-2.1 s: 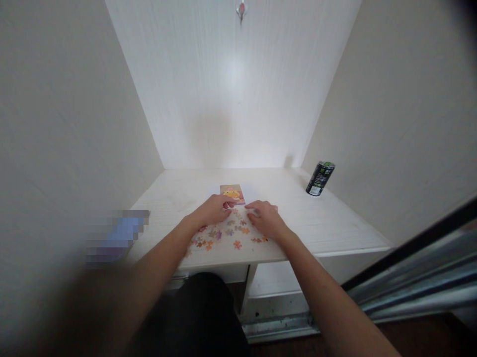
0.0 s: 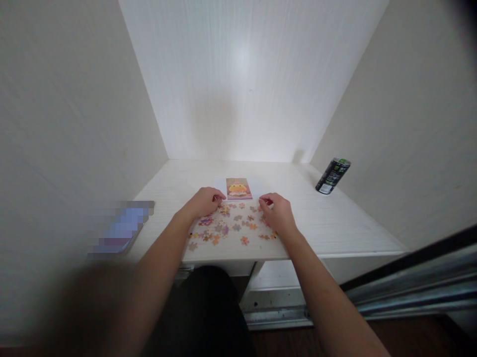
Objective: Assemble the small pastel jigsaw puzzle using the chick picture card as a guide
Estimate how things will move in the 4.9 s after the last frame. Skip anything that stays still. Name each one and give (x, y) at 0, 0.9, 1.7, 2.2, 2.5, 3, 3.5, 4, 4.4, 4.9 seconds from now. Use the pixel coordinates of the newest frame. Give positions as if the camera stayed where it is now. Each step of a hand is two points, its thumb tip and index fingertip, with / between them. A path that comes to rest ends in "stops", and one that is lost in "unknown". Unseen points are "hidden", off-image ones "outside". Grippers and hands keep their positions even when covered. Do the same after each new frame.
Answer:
orange jigsaw piece: hidden hidden hidden hidden hidden hidden hidden (221, 194) (223, 195) (199, 207)
left hand: (221, 202)/(225, 201) (230, 214)/(230, 211) (223, 205)/(233, 195) (224, 204)/(234, 189) (225, 204)/(231, 200) (229, 202)/(232, 199) (226, 199)/(231, 199) (225, 198)/(230, 195) (226, 199)/(231, 195) (195, 210)/(200, 204)
right hand: (262, 201)/(259, 202) (270, 197)/(267, 198) (270, 197)/(267, 199) (270, 198)/(267, 199) (270, 198)/(267, 200) stops

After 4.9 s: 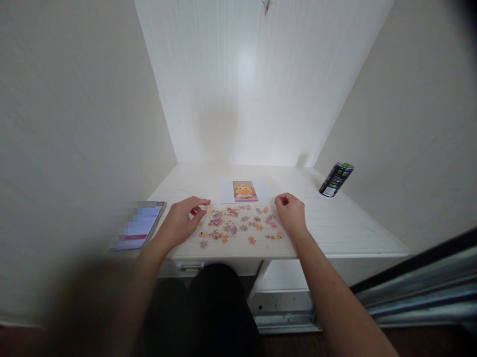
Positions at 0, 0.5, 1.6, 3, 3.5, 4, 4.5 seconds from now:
orange jigsaw piece: (209, 208) (198, 224) stops
left hand: (206, 211)/(211, 205) (181, 234)/(187, 225) (181, 232)/(182, 217) (187, 230)/(184, 217) (229, 203)/(232, 203) (234, 209)/(235, 211) (238, 206)/(235, 212)
right hand: (279, 200)/(276, 201) (281, 200)/(279, 202) (281, 199)/(280, 200) (238, 211)/(236, 211) (246, 212)/(244, 212) (244, 217)/(242, 217) unknown

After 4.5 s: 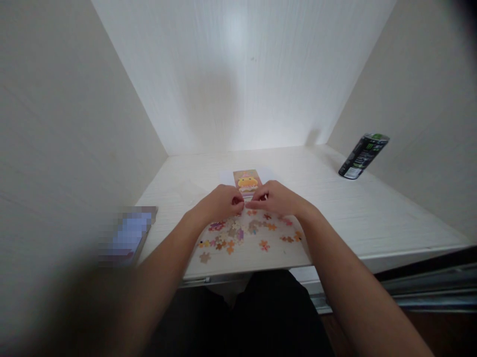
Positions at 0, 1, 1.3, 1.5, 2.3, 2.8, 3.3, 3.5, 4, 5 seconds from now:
left hand: (241, 204)/(239, 211) (233, 218)/(231, 208) (230, 214)/(230, 211) (230, 211)/(228, 210) (221, 208)/(224, 206) (213, 204)/(218, 196) (213, 213)/(213, 212) (212, 212)/(210, 211) (203, 217)/(206, 215) (211, 210)/(212, 209)

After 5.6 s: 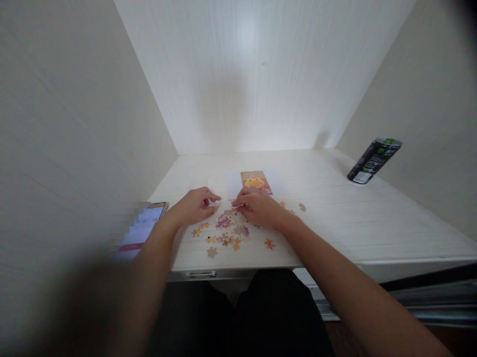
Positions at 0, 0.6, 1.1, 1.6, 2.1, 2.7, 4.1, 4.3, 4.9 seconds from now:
left hand: (215, 207)/(221, 202) (222, 210)/(222, 207) (224, 215)/(224, 214) (213, 208)/(213, 208) (208, 215)/(211, 214) (212, 216)/(217, 218) (211, 217)/(218, 217) unknown
right hand: (239, 208)/(232, 209) (238, 211)/(227, 210) (230, 214)/(228, 217) (228, 215)/(230, 216) (228, 213)/(229, 216) (227, 213)/(229, 215) (238, 228)/(234, 225) (237, 217)/(235, 217) (245, 224)/(239, 218)

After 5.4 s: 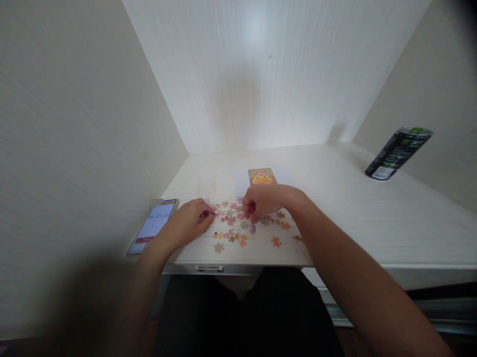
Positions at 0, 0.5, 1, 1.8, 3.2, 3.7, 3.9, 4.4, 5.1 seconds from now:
left hand: (214, 216)/(215, 218) (240, 231)/(241, 233) (238, 230)/(234, 240) (243, 226)/(236, 228) (237, 227)/(244, 225) (235, 249)/(240, 237) (232, 258)/(239, 241) (231, 263)/(237, 236) (252, 236)/(249, 218)
right hand: (256, 222)/(249, 218) (255, 215)/(250, 214) (254, 215)/(249, 214) (254, 236)/(255, 235) (261, 241)/(258, 242) (252, 231)/(250, 229) (256, 225)/(256, 224) (327, 212)/(324, 212) (320, 213)/(317, 211)

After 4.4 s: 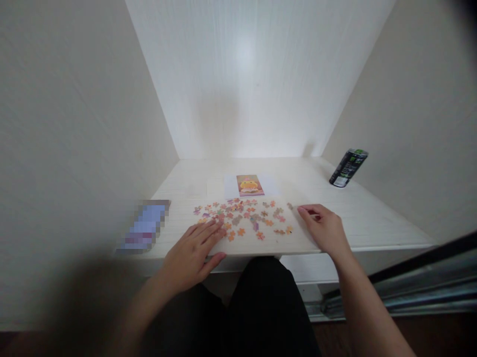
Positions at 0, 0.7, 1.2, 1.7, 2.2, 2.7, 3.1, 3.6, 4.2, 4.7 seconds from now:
left hand: (222, 254)/(227, 231) (241, 230)/(238, 216) (240, 227)/(238, 213) (239, 226)/(238, 215) (235, 224)/(234, 219) (239, 224)/(236, 212) (242, 232)/(243, 215) (247, 238)/(250, 219) (248, 245)/(256, 226) (245, 242)/(254, 232)
right hand: (300, 209)/(298, 210) (295, 211)/(293, 209) (241, 205)/(240, 205) (242, 207)/(240, 207) (231, 205)/(227, 204) (276, 192)/(274, 192) (278, 209)/(274, 204) (282, 212)/(280, 205) (282, 204)/(282, 202) (285, 216)/(281, 208)

